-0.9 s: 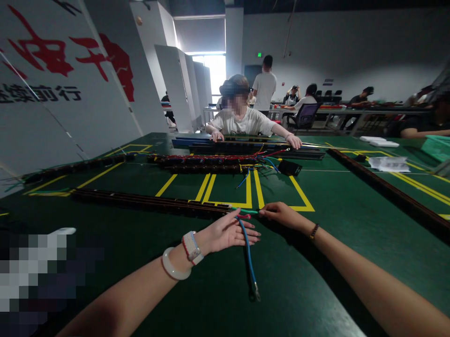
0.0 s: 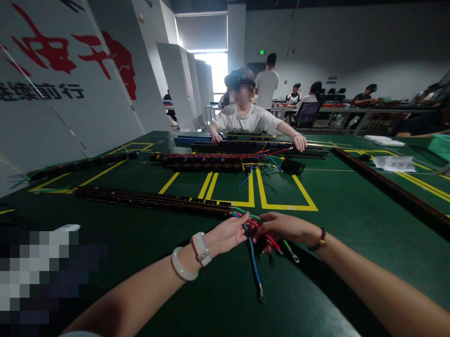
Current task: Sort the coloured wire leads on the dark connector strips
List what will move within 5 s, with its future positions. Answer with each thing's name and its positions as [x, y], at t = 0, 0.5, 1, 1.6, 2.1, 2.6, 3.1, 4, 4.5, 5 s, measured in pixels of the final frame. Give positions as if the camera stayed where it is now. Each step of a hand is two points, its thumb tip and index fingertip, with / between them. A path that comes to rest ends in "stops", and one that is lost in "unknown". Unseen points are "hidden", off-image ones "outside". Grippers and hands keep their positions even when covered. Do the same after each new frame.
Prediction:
right hand: [257, 234]/[253, 231] [259, 231]/[258, 227] [255, 230]/[251, 239] [253, 229]/[258, 232] [253, 231]/[257, 226] [258, 228]/[257, 229] [259, 233]/[252, 223] [265, 230]/[281, 238] [271, 203]/[275, 205] [262, 238]/[253, 240]

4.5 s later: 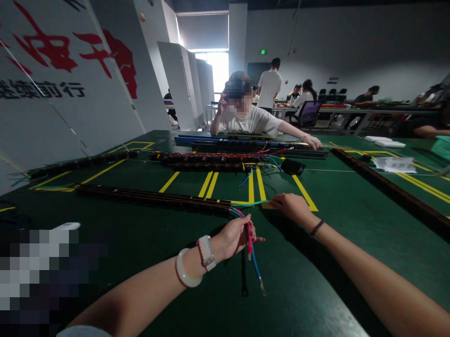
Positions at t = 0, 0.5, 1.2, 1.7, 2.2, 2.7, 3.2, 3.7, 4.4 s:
left hand: [251, 216]/[252, 226] [251, 217]/[254, 224] [251, 221]/[259, 226] [252, 223]/[258, 228] [250, 222]/[253, 226] [248, 227]/[242, 237] [248, 222]/[252, 237] [248, 210]/[257, 228] [254, 218]/[260, 224]
right hand: [271, 203]/[275, 206] [262, 238]/[253, 241] [258, 213]/[252, 213] [228, 199]/[235, 203] [264, 215]/[261, 213] [264, 214]/[260, 213] [264, 213]/[260, 213] [258, 212]/[263, 225] [261, 241]/[250, 236]

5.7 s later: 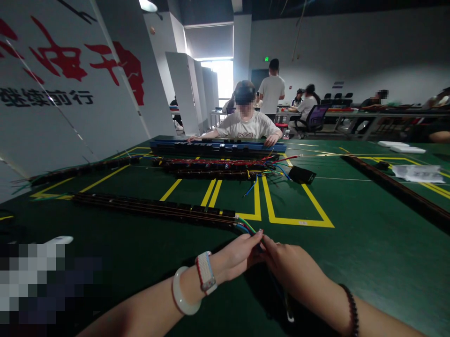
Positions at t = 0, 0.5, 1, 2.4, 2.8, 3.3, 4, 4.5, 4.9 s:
left hand: [263, 232]/[269, 242] [263, 235]/[266, 242] [263, 232]/[266, 241] [259, 232]/[261, 243] [256, 238]/[268, 244] [257, 237]/[266, 244] [255, 240]/[257, 250] [256, 250]/[245, 259] [252, 227]/[264, 248]
right hand: [269, 253]/[259, 242] [265, 263]/[260, 248] [273, 262]/[276, 264] [274, 267]/[256, 260] [274, 239]/[263, 236] [234, 210]/[243, 216] [274, 230]/[275, 234] stops

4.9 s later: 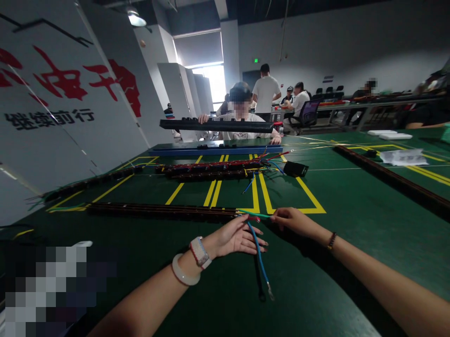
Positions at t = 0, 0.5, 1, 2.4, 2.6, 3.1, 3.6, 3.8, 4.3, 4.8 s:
left hand: [250, 217]/[262, 235] [259, 220]/[265, 228] [261, 224]/[268, 226] [261, 222]/[264, 227] [261, 221]/[265, 227] [260, 219]/[265, 225] [258, 216]/[261, 224] [257, 218]/[260, 225] stops
right hand: [269, 218]/[274, 225] [264, 224]/[260, 243] [265, 243]/[259, 242] [265, 239]/[261, 231] [268, 249]/[266, 236] [279, 261]/[265, 264] [271, 243]/[261, 245] [275, 210]/[271, 211] [282, 205]/[286, 207] [267, 235]/[258, 228]

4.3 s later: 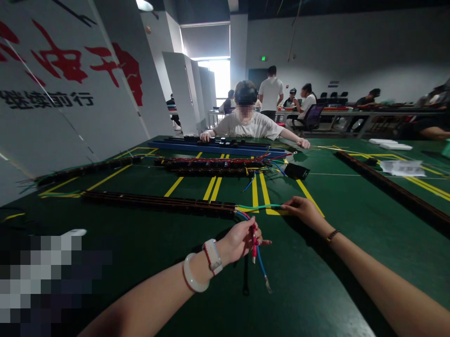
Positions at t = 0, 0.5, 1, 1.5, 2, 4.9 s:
left hand: [257, 218]/[257, 227] [256, 219]/[259, 225] [256, 218]/[258, 226] [258, 225]/[265, 229] [256, 222]/[268, 226] [242, 249]/[239, 263]
right hand: [282, 206]/[285, 208] [266, 235]/[258, 228] [266, 241]/[253, 236] [263, 219]/[256, 217] [219, 204]/[224, 205] [227, 216]/[233, 199]

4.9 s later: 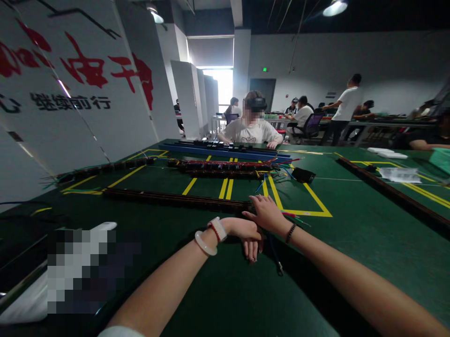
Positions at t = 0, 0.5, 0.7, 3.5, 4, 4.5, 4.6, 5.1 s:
dark connector strip with green, red and blue leads: [181, 200] [180, 200] [187, 198] hidden [400, 187] stops
left hand: [261, 242]/[259, 255] [266, 238]/[260, 253] [270, 242]/[263, 252] [275, 244]/[272, 254] [275, 244]/[270, 250] [276, 242]/[274, 251] [276, 241]/[273, 250] [274, 248]/[269, 256]
right hand: [245, 213]/[249, 198] [246, 211]/[252, 202] [256, 207]/[259, 197] unknown

